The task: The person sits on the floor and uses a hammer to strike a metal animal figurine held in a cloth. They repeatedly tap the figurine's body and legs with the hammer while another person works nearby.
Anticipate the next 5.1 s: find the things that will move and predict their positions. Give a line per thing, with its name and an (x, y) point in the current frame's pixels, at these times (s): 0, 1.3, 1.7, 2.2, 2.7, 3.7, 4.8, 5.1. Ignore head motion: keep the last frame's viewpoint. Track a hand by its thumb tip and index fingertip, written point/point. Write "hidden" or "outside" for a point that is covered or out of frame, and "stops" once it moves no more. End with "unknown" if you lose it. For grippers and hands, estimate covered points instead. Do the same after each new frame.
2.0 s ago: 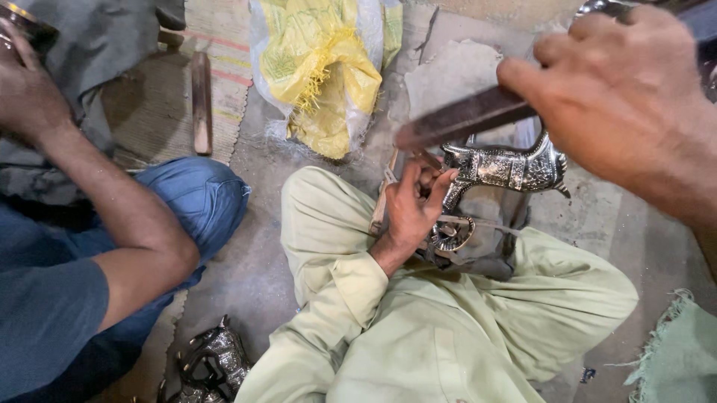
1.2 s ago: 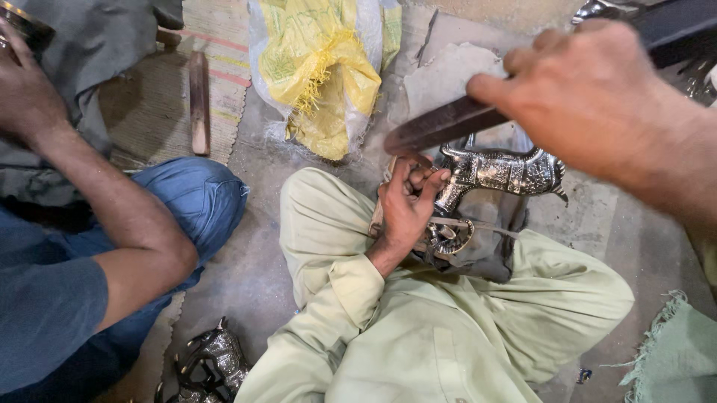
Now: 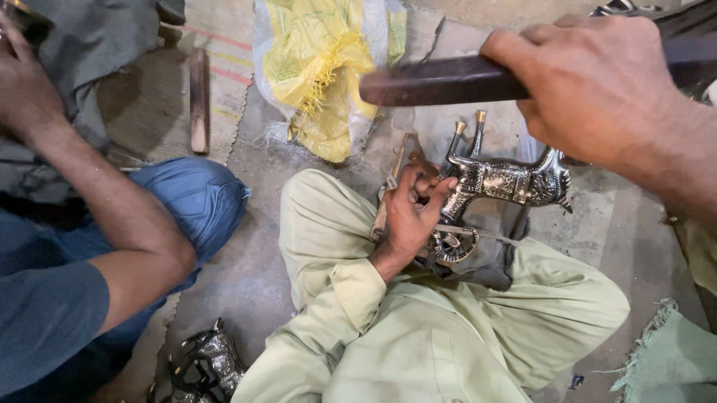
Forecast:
dark wooden mallet bar: (527, 76) (527, 82) (526, 86) (520, 119) (564, 180) (587, 163) (593, 175) (609, 173)
small brown chisel: (425, 166) (419, 163) (421, 161) (398, 160) (481, 164) (472, 166) (480, 170) (485, 171)
left hand: (449, 180)/(432, 173) (442, 179)/(429, 165) (445, 181)/(433, 168) (426, 179)/(414, 160) (475, 186)/(481, 156) (468, 183)/(471, 156) (465, 186)/(477, 162) (467, 189)/(478, 164)
right hand: (524, 88)/(496, 57) (493, 90)/(479, 76) (507, 90)/(492, 77) (535, 137)/(528, 104) (556, 213)/(576, 184) (615, 177)/(618, 152) (610, 181)/(615, 161) (601, 190)/(624, 166)

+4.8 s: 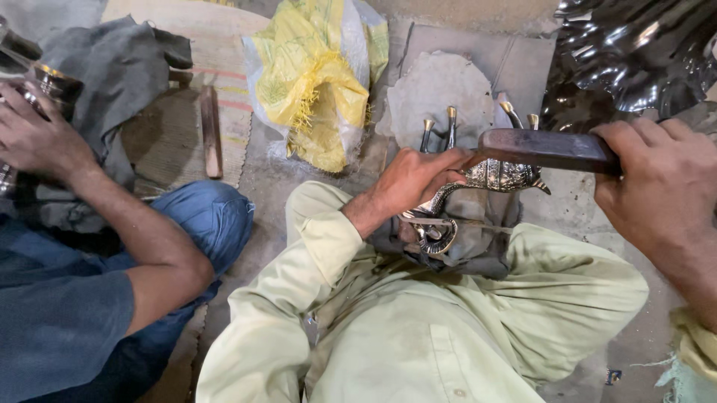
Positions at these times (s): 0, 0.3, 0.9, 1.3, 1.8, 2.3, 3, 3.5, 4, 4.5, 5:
dark wooden mallet bar: (583, 152) (602, 149) (580, 164) (586, 170) (589, 158) (608, 136) (642, 115) (572, 143) (580, 135) (600, 116) (549, 112)
small brown chisel: (470, 162) (475, 163) (475, 165) (475, 166) (472, 166) (472, 161) (457, 158) (460, 157) (463, 157) (462, 159) (447, 149)
left hand: (459, 180)/(466, 155) (461, 182)/(467, 156) (458, 183)/(471, 154) (450, 180)/(470, 158) (454, 184)/(465, 156) (453, 180)/(466, 152) (446, 175)/(456, 148) (448, 174)/(459, 148) (441, 174)/(459, 149) (446, 176)/(461, 149) (443, 169)/(447, 142)
right hand: (602, 156)/(602, 136) (596, 167)/(615, 139) (602, 174)/(616, 151) (598, 178)/(614, 159) (600, 170)/(611, 156) (600, 158)/(619, 127) (593, 132)/(621, 99) (602, 168)/(596, 135) (595, 151)/(595, 121) (580, 138)/(605, 113) (581, 140)/(572, 94)

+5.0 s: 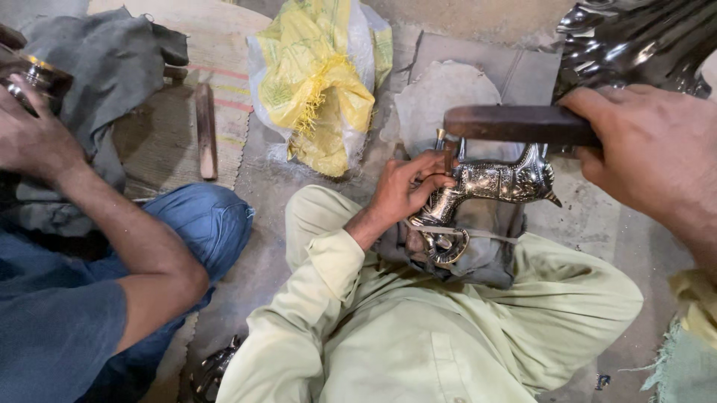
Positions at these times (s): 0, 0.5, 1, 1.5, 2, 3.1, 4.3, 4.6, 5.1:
dark wooden mallet bar: (555, 125) (558, 128) (555, 131) (559, 130) (582, 104) (586, 209) (542, 113) (546, 112) (538, 111)
small brown chisel: (450, 157) (455, 162) (455, 164) (457, 166) (458, 169) (438, 166) (447, 160) stops
left hand: (445, 177)/(451, 150) (449, 179)/(454, 152) (450, 181)/(456, 154) (449, 184)/(460, 158) (450, 187)/(460, 161) (452, 178)/(439, 165) (456, 174)/(442, 157) stops
right hand: (585, 154)/(577, 109) (599, 147)/(591, 114) (597, 152)/(586, 115) (594, 147)/(587, 117) (581, 134)/(595, 105) (567, 237)/(568, 213) (581, 134)/(565, 94) (579, 121)/(563, 88) (566, 120)/(552, 90)

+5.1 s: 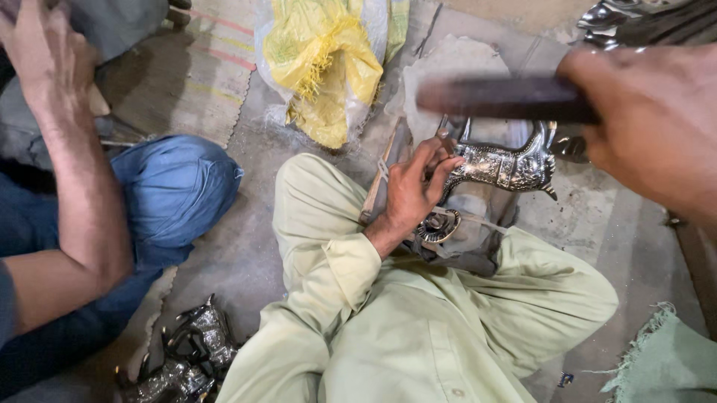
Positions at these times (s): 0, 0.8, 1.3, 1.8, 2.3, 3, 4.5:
dark wooden mallet bar: (549, 100) (560, 93) (538, 90) (542, 99) (533, 86) (535, 79) (539, 66)
small brown chisel: (449, 147) (440, 147) (440, 146) (447, 146) (431, 146) (433, 143) (423, 137)
left hand: (455, 159)/(442, 142) (450, 159)/(439, 143) (454, 159)/(437, 148) (456, 161)/(444, 146) (444, 160)/(435, 144) (446, 158)/(435, 140) (442, 154)/(433, 136)
right hand: (575, 111)/(567, 78) (595, 106)/(584, 67) (577, 100)/(558, 79) (576, 115)/(558, 74) (566, 101)/(557, 65) (553, 83)/(535, 69) (535, 67)/(510, 47)

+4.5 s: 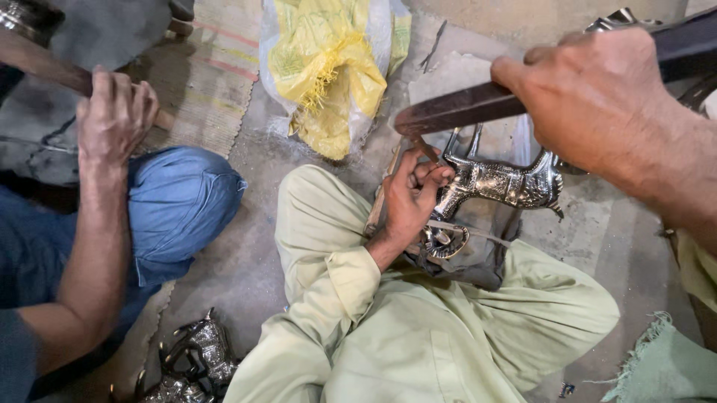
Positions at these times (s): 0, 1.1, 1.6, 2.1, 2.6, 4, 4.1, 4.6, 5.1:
dark wooden mallet bar: (543, 85) (532, 73) (535, 77) (543, 74) (531, 114) (584, 240) (579, 227) (592, 218) (617, 215)
small brown chisel: (426, 150) (423, 144) (429, 142) (432, 143) (398, 139) (483, 167) (488, 172) (497, 177) (501, 177)
left hand: (444, 167)/(436, 149) (444, 162)/(436, 145) (448, 165)/(443, 145) (448, 166)/(446, 146) (426, 162)/(415, 140) (467, 187)/(480, 158) (464, 189)/(484, 165) (476, 190)/(492, 169) (477, 190)/(498, 169)
right hand: (539, 86)/(515, 67) (515, 83)/(482, 65) (528, 85)/(499, 60) (543, 81)/(504, 58) (551, 140)/(553, 114) (552, 255)/(561, 234) (549, 246)/(563, 227) (588, 232)/(612, 209) (604, 233)/(624, 222)

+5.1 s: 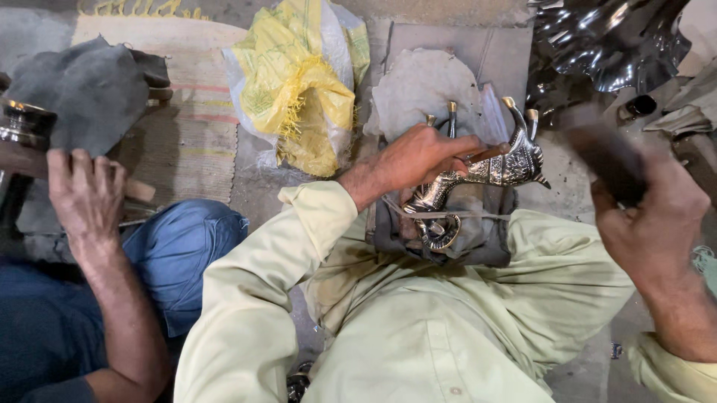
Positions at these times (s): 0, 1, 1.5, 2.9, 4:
dark wooden mallet bar: (611, 162) (641, 169) (579, 176) (573, 178) (614, 153)
right hand: (603, 184)/(620, 168) (595, 186)/(629, 158) (598, 188)/(613, 171) (562, 198)/(588, 181) (600, 166)/(623, 148)

